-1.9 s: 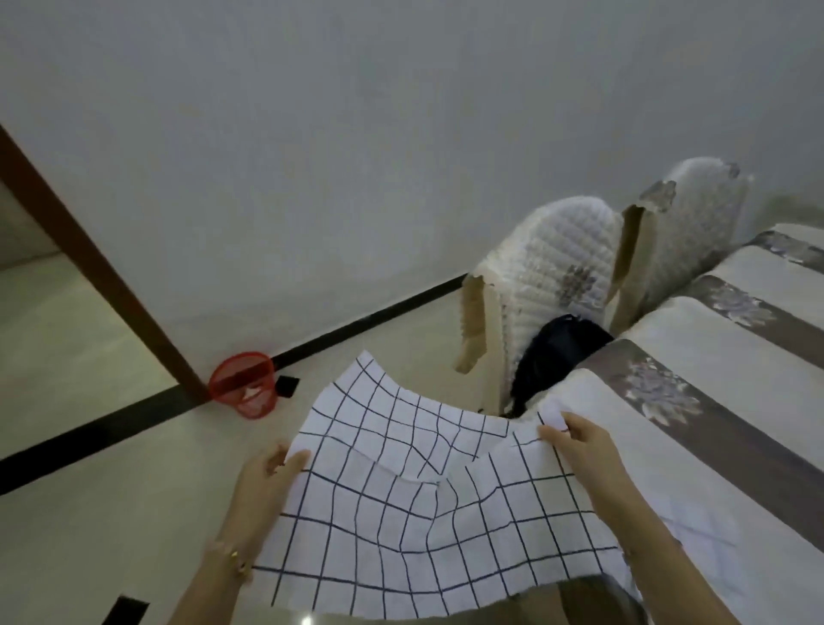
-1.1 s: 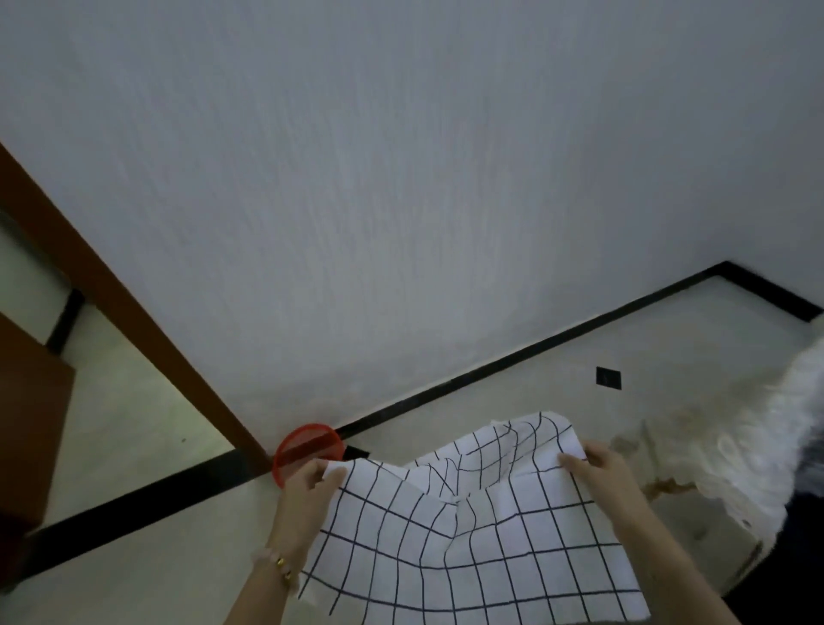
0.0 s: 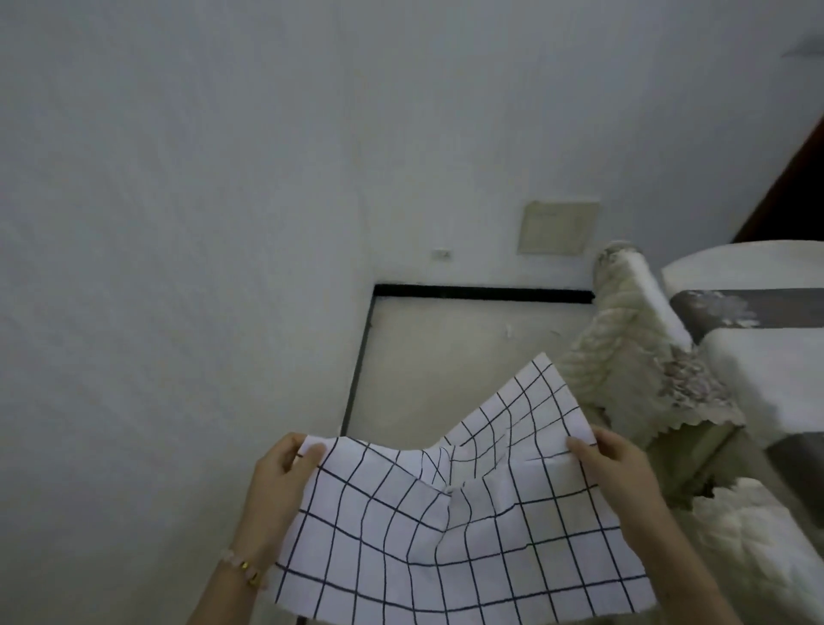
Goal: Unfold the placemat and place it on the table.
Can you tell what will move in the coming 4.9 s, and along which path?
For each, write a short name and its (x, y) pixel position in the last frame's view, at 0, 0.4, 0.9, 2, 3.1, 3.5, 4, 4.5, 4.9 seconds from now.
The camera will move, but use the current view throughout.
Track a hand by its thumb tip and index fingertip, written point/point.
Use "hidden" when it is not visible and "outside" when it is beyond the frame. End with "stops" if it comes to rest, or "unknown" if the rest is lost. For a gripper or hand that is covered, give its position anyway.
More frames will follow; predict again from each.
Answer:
white black-grid placemat: (451, 503) (481, 357) (567, 222) (777, 351) (798, 355) (810, 356) outside stops
left hand: (324, 446)/(331, 452) (405, 296)/(409, 302) (501, 161)/(505, 166) (704, 278)/(699, 270) (695, 286)/(699, 285) (702, 285)/(705, 282) (717, 283)/(716, 281) (743, 307)/(753, 311) (755, 319)/(745, 337)
right hand: (566, 441)/(560, 440) (567, 330)/(562, 325) (674, 203)/(672, 201) outside outside outside outside outside outside

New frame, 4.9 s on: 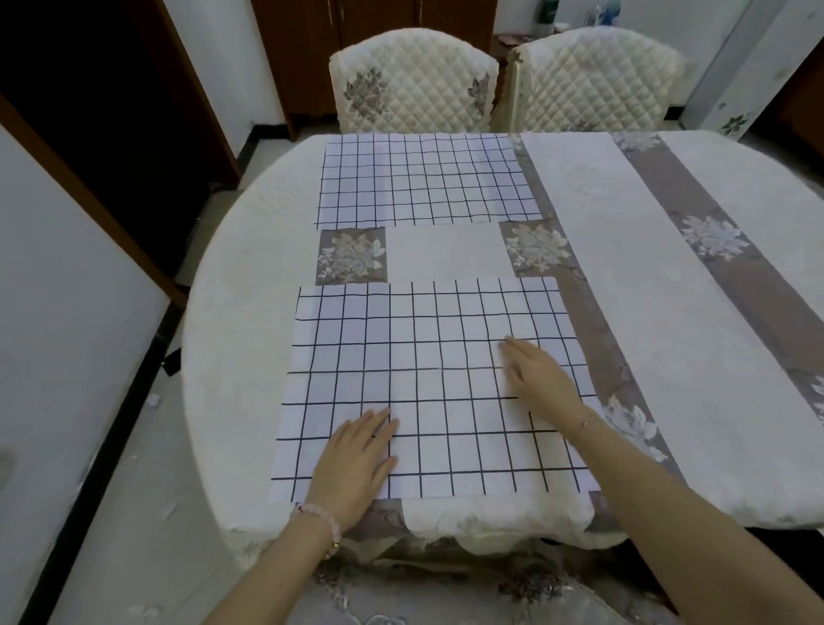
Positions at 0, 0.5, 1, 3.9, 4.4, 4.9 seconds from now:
left hand: (392, 445)/(391, 441) (377, 401)/(373, 364) (366, 424)/(342, 363) unknown
right hand: (511, 366)/(500, 346) (511, 435)/(501, 416) (523, 448)/(514, 410) unknown

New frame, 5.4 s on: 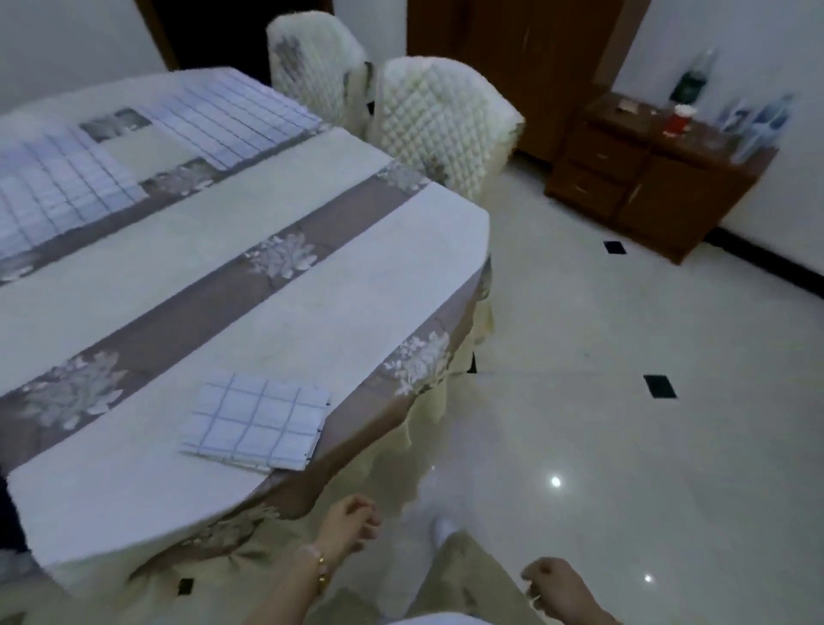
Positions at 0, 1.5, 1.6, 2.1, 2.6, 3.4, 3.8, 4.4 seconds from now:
white black-grid placemat: (257, 420) (270, 411) (271, 403) (279, 400) (290, 412) (304, 428) (298, 428) (300, 402)
left hand: (366, 512)/(375, 517) (242, 507)/(233, 510) (240, 508)/(230, 513) (245, 419)/(243, 411) (241, 402)/(204, 392) (277, 379)/(275, 363) (264, 383)/(282, 367) (223, 385)/(252, 379)
right hand: (527, 576)/(524, 589) (311, 376)/(305, 382) (314, 370)/(305, 377) (330, 384)/(321, 379) (295, 358)/(288, 371) (274, 371)/(255, 384) (273, 366)/(260, 381) (312, 328)/(296, 346)

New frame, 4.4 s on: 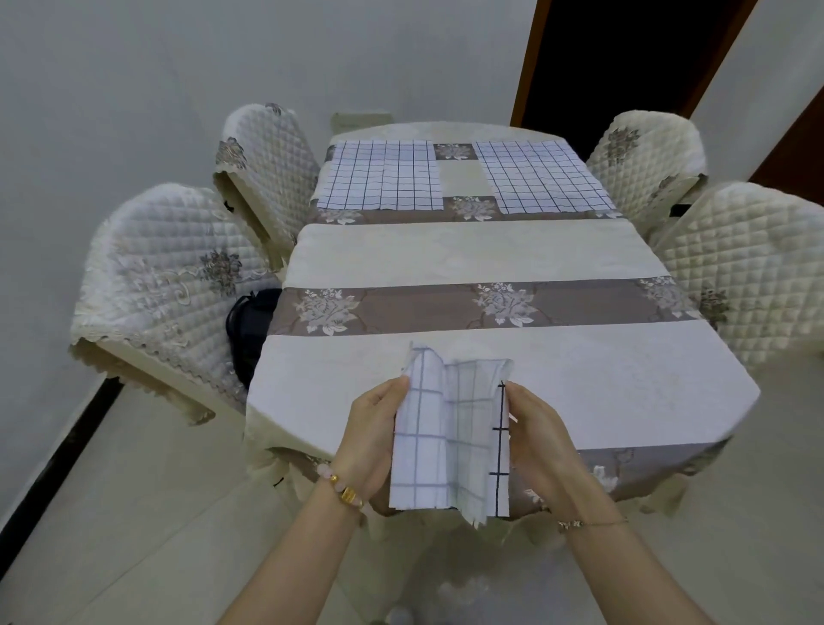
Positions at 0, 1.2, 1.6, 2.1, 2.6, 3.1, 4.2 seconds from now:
white black-grid placemat: (451, 436) (446, 429) (453, 421) (463, 421) (448, 414) (422, 398) (431, 408)
left hand: (411, 381)/(430, 390) (446, 394)/(458, 389) (454, 397)/(460, 398) (457, 387)/(465, 389) (377, 325)/(379, 327) (358, 334)/(357, 337) (369, 329)/(363, 331)
right hand: (498, 385)/(475, 388) (459, 393)/(466, 375) (476, 392)/(471, 386) (479, 413)/(477, 418) (539, 352)/(530, 356) (522, 406)/(518, 404) (564, 375)/(558, 395)

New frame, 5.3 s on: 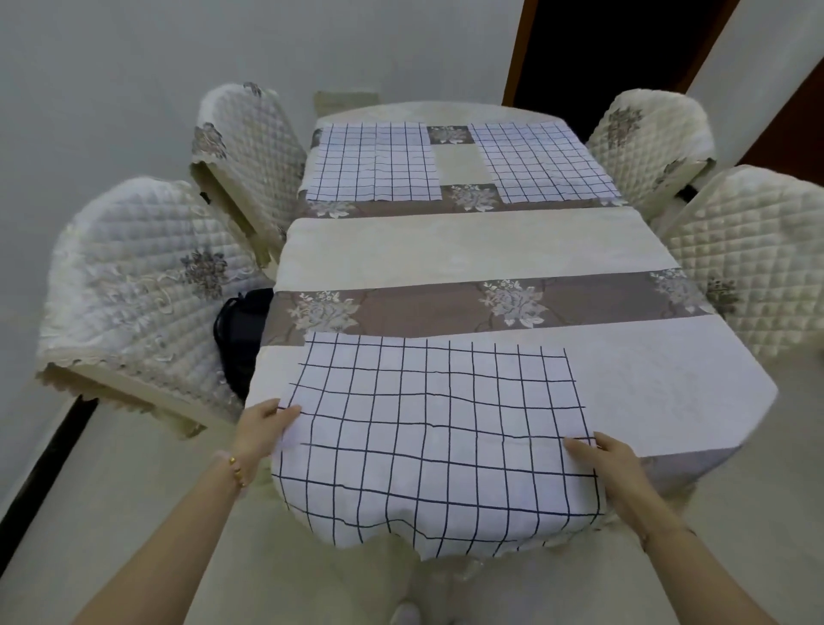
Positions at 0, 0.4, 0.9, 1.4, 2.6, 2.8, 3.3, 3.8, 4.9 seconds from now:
white black-grid placemat: (433, 436) (485, 448) outside outside outside outside outside (687, 218) (618, 282)
left hand: (301, 410)/(295, 421) (352, 391)/(333, 406) (695, 489)/(697, 498) outside outside outside outside (722, 275)/(703, 303) (664, 372)/(665, 383)
right hand: (564, 444)/(563, 444) (645, 490)/(638, 485) outside outside outside outside (809, 93)/(805, 97) (651, 142)/(630, 162) (571, 216)/(581, 215)

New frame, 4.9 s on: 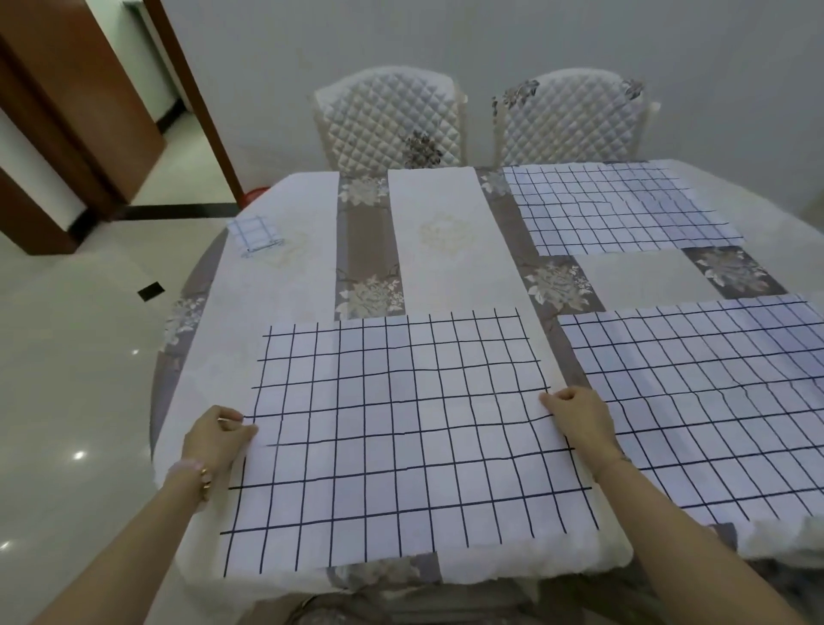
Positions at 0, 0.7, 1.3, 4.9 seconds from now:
white black-grid placemat: (402, 425) (404, 424) (411, 406) (411, 406)
left hand: (256, 426)/(243, 421) (255, 432)/(245, 423) (361, 484)/(367, 478) outside
right hand: (544, 392)/(553, 411) (551, 400)/(560, 418) (461, 450)/(446, 421) (124, 416)/(107, 418)

